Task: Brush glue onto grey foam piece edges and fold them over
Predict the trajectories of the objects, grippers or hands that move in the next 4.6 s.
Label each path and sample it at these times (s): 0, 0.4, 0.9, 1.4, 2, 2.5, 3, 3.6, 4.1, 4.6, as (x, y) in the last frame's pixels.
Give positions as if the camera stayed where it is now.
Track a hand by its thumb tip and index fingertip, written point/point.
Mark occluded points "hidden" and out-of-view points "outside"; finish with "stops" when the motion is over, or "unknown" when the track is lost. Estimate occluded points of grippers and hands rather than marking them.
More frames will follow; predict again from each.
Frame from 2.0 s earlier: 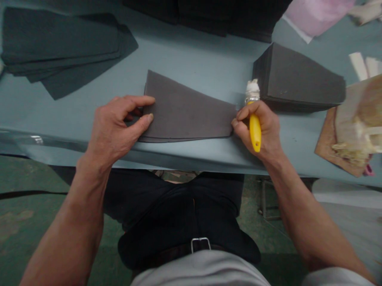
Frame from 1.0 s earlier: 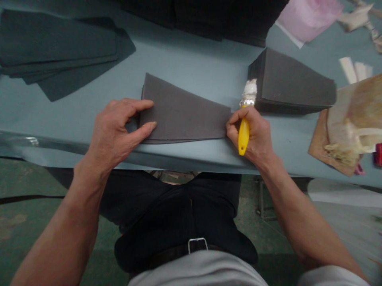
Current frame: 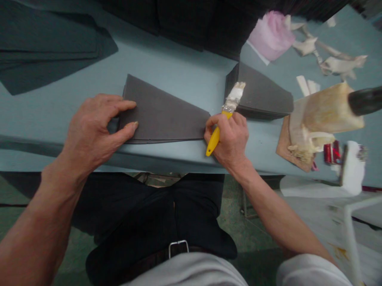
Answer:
yellow-handled glue brush: (225, 118) (217, 116) (215, 118) (213, 120) (214, 120) (213, 120) (210, 119) stops
left hand: (137, 122)/(136, 106) (136, 122)/(134, 106) (138, 122)/(145, 123) (137, 127)/(147, 135) unknown
right hand: (212, 126)/(208, 127) (207, 125)/(201, 127) (205, 126)/(202, 130) (204, 125)/(200, 132) (205, 125)/(200, 131) (204, 124)/(200, 129) (204, 122)/(199, 127) stops

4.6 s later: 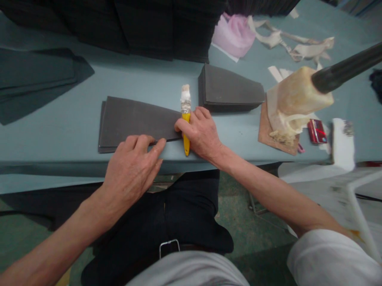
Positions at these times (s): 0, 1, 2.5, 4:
yellow-handled glue brush: (186, 119) (186, 119) (203, 129) (212, 133)
left hand: (156, 156)/(162, 142) (165, 152)/(169, 142) (169, 152)/(171, 138) (168, 149)/(175, 139)
right hand: (180, 123)/(177, 128) (180, 123)/(177, 128) (195, 133)/(189, 135) (203, 135)/(198, 139)

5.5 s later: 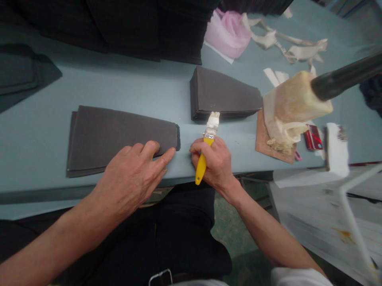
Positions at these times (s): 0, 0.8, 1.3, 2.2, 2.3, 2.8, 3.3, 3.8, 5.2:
left hand: (158, 167)/(170, 153) (156, 163)/(170, 151) (156, 163)/(168, 151) (158, 164)/(168, 152) (158, 164)/(168, 152) (157, 163)/(167, 150) (157, 163)/(160, 154) (110, 169)/(107, 150) (90, 171)/(87, 159)

